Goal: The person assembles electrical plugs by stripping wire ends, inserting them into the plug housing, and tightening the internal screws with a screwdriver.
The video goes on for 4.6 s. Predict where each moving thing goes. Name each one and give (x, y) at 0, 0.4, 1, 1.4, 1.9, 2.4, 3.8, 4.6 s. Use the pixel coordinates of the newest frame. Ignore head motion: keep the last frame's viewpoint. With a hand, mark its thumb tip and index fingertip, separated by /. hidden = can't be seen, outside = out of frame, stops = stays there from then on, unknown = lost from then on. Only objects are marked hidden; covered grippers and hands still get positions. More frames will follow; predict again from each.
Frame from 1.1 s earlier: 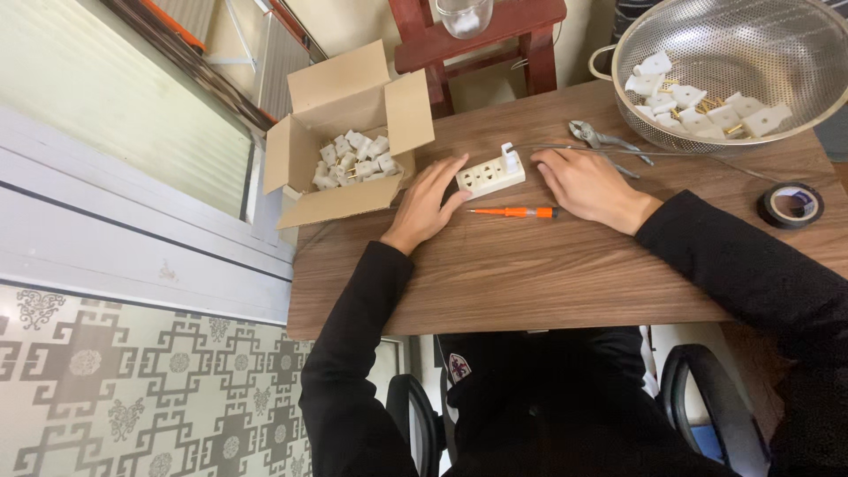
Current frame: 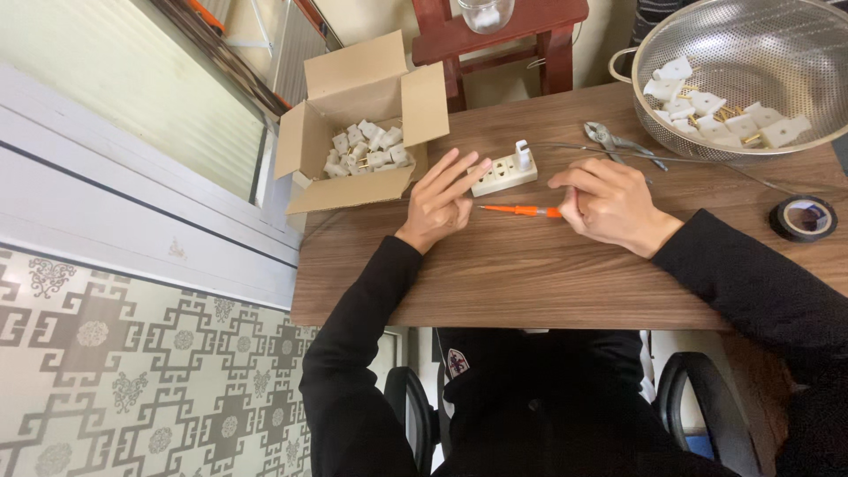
left hand: (462, 184)/(468, 204) (501, 262)/(491, 264) (838, 442)/outside (508, 306)/(578, 264) (408, 436)/(494, 437) (477, 352)/(469, 338) (514, 185)/(498, 147) (504, 189)/(499, 163)
right hand: (568, 187)/(576, 208) (574, 222)/(586, 234) (549, 351)/(524, 307) (537, 286)/(464, 269) (660, 358)/(570, 329) (658, 268)/(665, 264) (526, 169)/(513, 135) (517, 162)/(525, 159)

